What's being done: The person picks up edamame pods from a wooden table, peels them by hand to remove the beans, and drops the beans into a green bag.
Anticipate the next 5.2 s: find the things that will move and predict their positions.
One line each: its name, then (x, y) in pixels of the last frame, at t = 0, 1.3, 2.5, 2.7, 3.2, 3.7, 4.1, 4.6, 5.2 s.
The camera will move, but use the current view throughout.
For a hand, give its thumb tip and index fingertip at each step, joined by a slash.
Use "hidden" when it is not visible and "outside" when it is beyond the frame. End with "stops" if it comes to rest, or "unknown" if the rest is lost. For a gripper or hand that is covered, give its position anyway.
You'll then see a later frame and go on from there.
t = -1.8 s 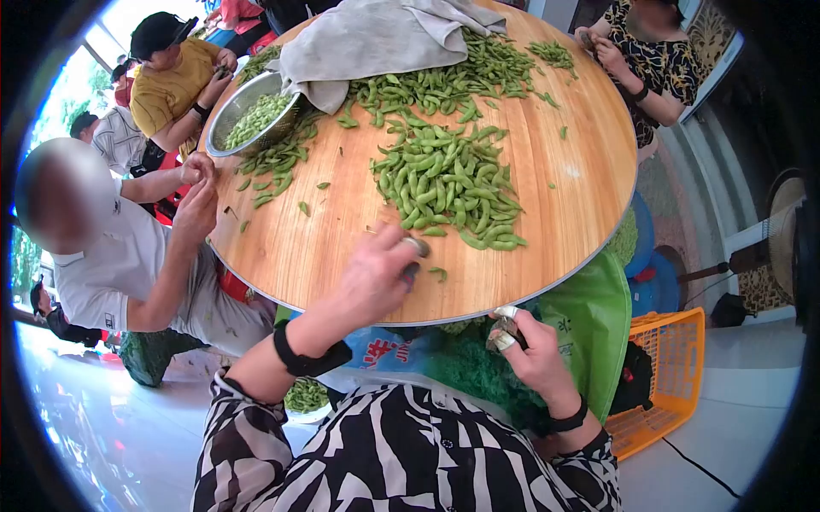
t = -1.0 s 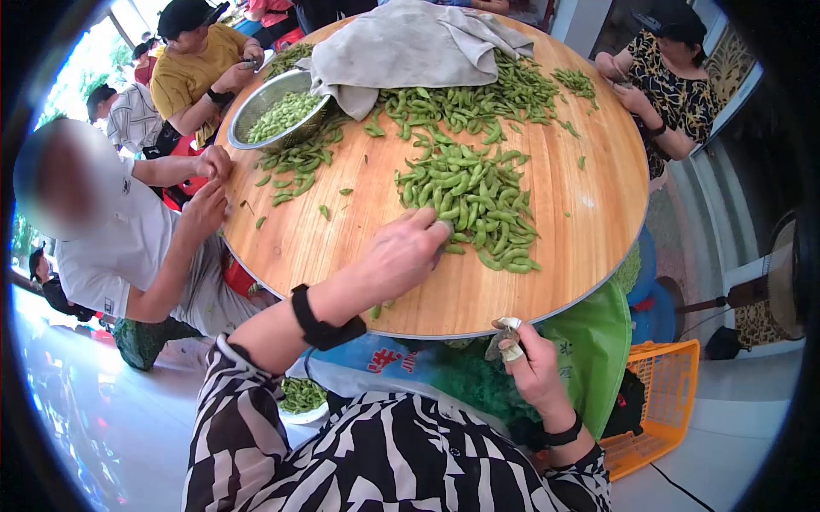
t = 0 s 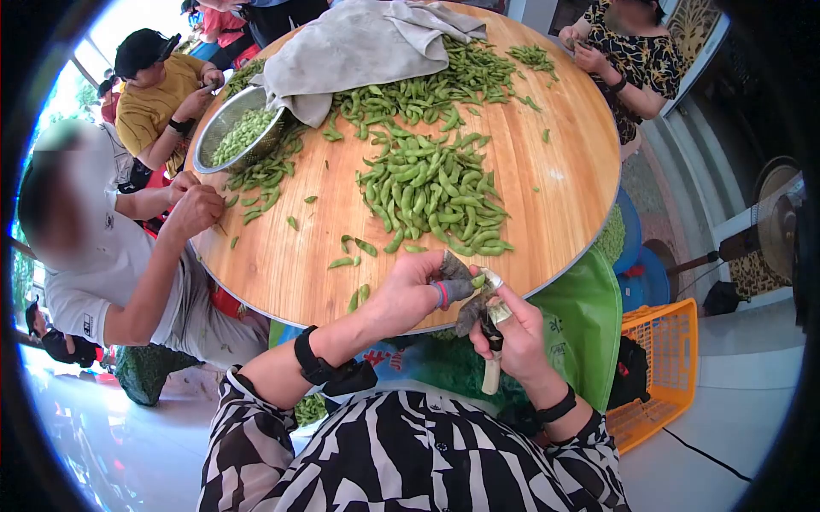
small knife with cream handle: (493, 348) (515, 354) (487, 338) (507, 334) (485, 341) (498, 352) (497, 357) (509, 360) (531, 342)
green edamame pod: (477, 282) (478, 308) (471, 328) (488, 325) (431, 305) (378, 286) stops
green edamame pod: (415, 248) (415, 248) (415, 248) (415, 248) (418, 248) (477, 288) (480, 295) (494, 318) (468, 275)
left hand: (471, 286)/(475, 277) (477, 318)/(485, 301) (472, 306)/(478, 311) (478, 325)/(480, 317) (403, 264)/(407, 255) (466, 297)/(467, 281) (463, 304)/(464, 275) (475, 308)/(479, 282) (456, 275)/(459, 248)
right hand: (497, 301)/(475, 270) (496, 322)/(487, 312) (484, 338)/(482, 305) (490, 337)/(495, 309) (480, 344)/(474, 320) (498, 308)/(479, 283) (493, 313)/(472, 286) (505, 326)/(490, 299) (519, 333)/(519, 305)

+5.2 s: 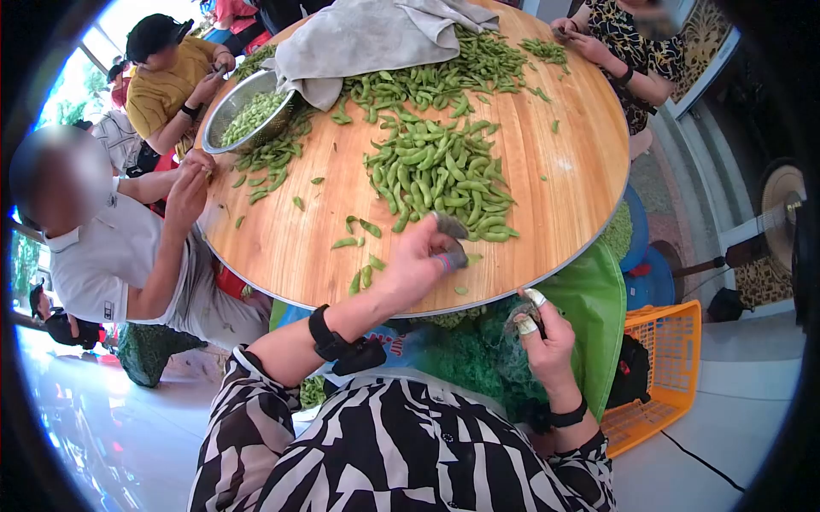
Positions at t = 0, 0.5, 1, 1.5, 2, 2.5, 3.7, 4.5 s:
small knife with cream handle: (533, 330) (525, 340) (517, 338) (517, 340) (523, 335) (518, 331) (514, 329) (493, 318)
green edamame pod: (377, 262) (348, 253) (323, 244) hidden hidden hidden hidden hidden
green edamame pod: hidden hidden hidden hidden hidden hidden (480, 259) (467, 249)
left hand: (459, 258)/(464, 231) (382, 270)/(395, 252) (318, 281)/(331, 262) (352, 252)/(357, 239) (371, 258)/(382, 234) (230, 314)/(234, 300) (463, 271)/(477, 257) (435, 265)/(459, 235)
right hand: (521, 320)/(523, 291) (528, 307)/(521, 284) (512, 309)/(507, 284) (515, 307)/(509, 286) (524, 301)/(517, 280) (528, 295)/(514, 276) (504, 275)/(485, 242) (484, 270)/(469, 234)

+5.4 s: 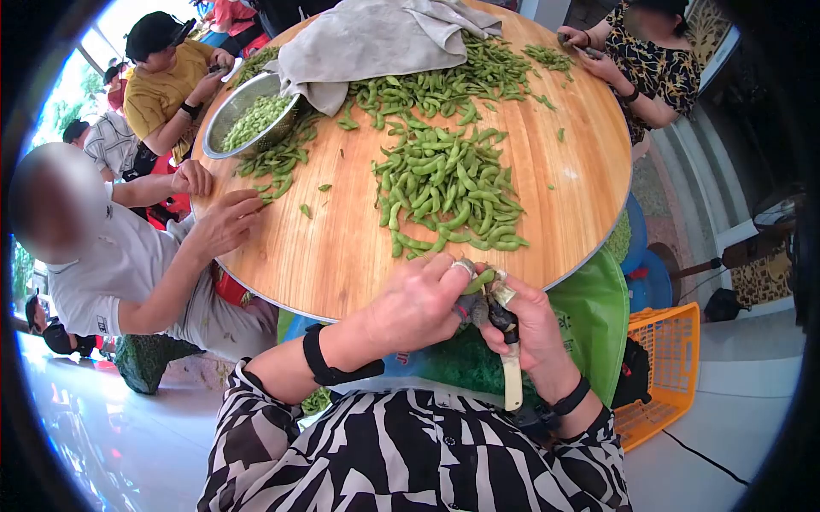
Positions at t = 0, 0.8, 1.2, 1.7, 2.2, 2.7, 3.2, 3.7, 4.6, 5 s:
small knife with cream handle: (509, 348) (500, 322) (503, 312) (516, 309) (502, 346) (486, 338) (505, 339) (505, 343) (505, 357) (505, 349)
green edamame pod: (479, 282) (481, 286) (480, 302) (478, 306) (474, 328) (381, 309) (304, 291) stops
green edamame pod: hidden hidden hidden hidden (436, 245) (436, 245) (442, 252) (478, 267) (472, 288) (483, 279)
left hand: (454, 298)/(473, 268) (467, 286)/(474, 285) (465, 307)/(473, 301) (463, 309)/(462, 307) (461, 338)/(473, 327) (350, 275)/(361, 256) (434, 272)/(431, 255) (464, 286)/(463, 271) (447, 305)/(464, 279) (461, 290)/(450, 301)
right hand: (502, 293)/(478, 270) (488, 308)/(484, 280) (489, 312)/(496, 289) (504, 308)/(506, 293) (483, 333)/(482, 318) (477, 347)/(475, 331) (493, 296)/(468, 286) (497, 292)/(472, 258) (495, 299)/(469, 278) (497, 299)/(473, 276)

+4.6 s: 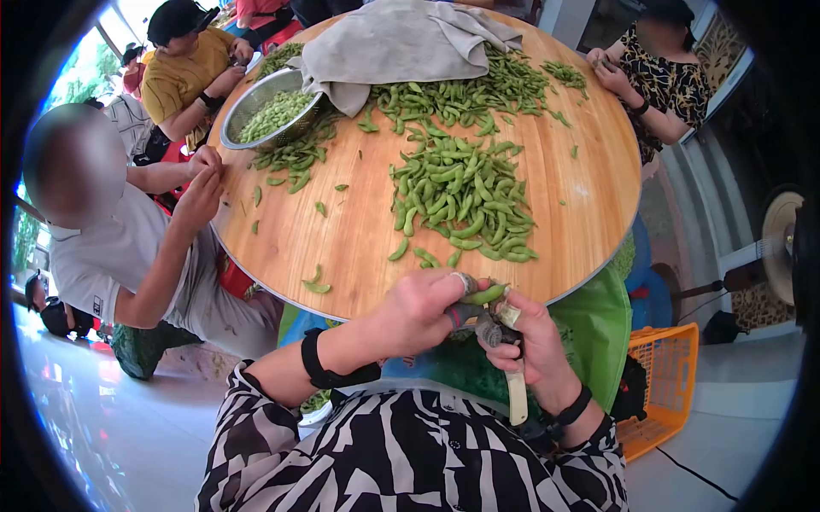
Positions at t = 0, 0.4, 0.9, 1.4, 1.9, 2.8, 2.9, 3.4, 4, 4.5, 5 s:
small knife with cream handle: (512, 365) (513, 356) (516, 318) (515, 323) (518, 320) (510, 348) (513, 349) (526, 344) (506, 347) (506, 372) (501, 359)
green edamame pod: (484, 296) (496, 287) (492, 302) (494, 311) (499, 319) (499, 335) (499, 338) (507, 331) (361, 275) (313, 238) (313, 238)
green edamame pod: (398, 251) (398, 251) (398, 251) (398, 251) (398, 251) (398, 251) (398, 251) (398, 251) (398, 251) (398, 255) (475, 284)
left hand: (459, 311)/(478, 286) (474, 297)/(463, 306) (469, 327)/(470, 314) (466, 341)/(469, 324) (468, 348)/(476, 332) (482, 338)/(484, 327) (482, 342)/(485, 330) (491, 347)/(496, 326) (357, 291)/(363, 274) (397, 258)/(398, 243) (465, 301)/(465, 277)
right hand: (505, 308)/(482, 286) (508, 307)/(486, 284) (497, 316)/(510, 287) (499, 326)/(506, 301) (504, 326)/(504, 314) (499, 349)/(510, 344) (500, 352)/(511, 346) (514, 348)/(517, 336) (495, 352)/(492, 342) (513, 329)/(489, 322) (495, 308)/(470, 282)

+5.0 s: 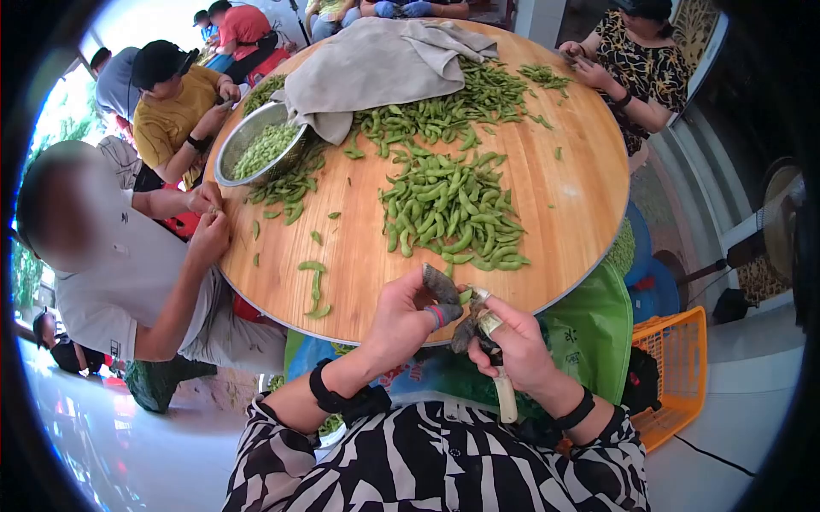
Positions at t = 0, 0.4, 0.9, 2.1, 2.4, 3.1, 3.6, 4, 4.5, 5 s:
small knife with cream handle: (497, 366) (504, 360) (515, 370) (513, 357) (511, 328) (515, 366) (507, 371) (503, 363) (487, 358) (489, 357)
green edamame pod: (465, 297) (472, 297) (476, 306) (481, 331) (483, 339) (382, 309) (324, 289) stops
green edamame pod: hidden hidden hidden (432, 286) (432, 286) (432, 286) (425, 294) (419, 291) (462, 290) (463, 294)
left hand: (457, 314)/(455, 291) (462, 306)/(460, 286) (465, 316)/(462, 297) (468, 330)/(474, 319) (461, 357)/(477, 338) (361, 292)/(378, 274) (420, 296)/(419, 286) (420, 301)/(425, 277) (444, 300)/(451, 283) (450, 300)/(447, 281)
right hand: (486, 318)/(461, 295) (493, 318)/(469, 289) (500, 321)/(474, 300) (487, 321)/(485, 320) (496, 336)/(499, 326) (497, 337)/(484, 335) (498, 335)/(473, 328) (495, 328)/(470, 312) (482, 313)/(460, 299) (481, 312)/(459, 289)

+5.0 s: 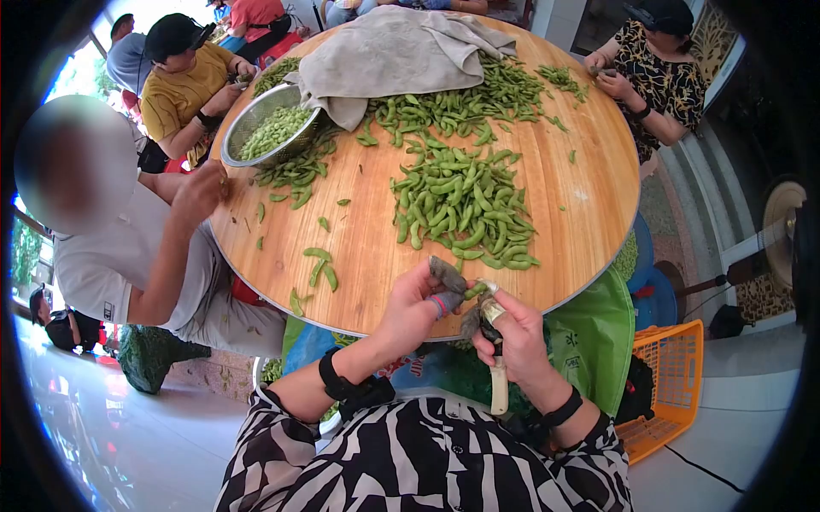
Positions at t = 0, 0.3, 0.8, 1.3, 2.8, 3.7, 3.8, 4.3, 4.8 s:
small knife with cream handle: (496, 356) (504, 364) (497, 364) (509, 343) (510, 333) (508, 347) (503, 347) (517, 368) (527, 365)
green edamame pod: (475, 291) (478, 299) (475, 291) (480, 294) (488, 332) (491, 346) (489, 347) (398, 302) (416, 282)
left hand: (460, 296)/(458, 277) (459, 302)/(464, 285) (463, 305)/(463, 289) (465, 293)/(470, 290) (473, 340)/(475, 320) (468, 360)/(485, 341) (466, 364)/(483, 346) (375, 306)/(394, 294) (386, 298)/(410, 283)
right hand: (491, 310)/(470, 285) (495, 313)/(470, 294) (490, 310)/(469, 289) (489, 314)/(487, 301) (497, 337)/(504, 325) (501, 351)/(510, 338) (497, 350)/(504, 339) (498, 344)/(490, 343) (525, 323)/(512, 323)

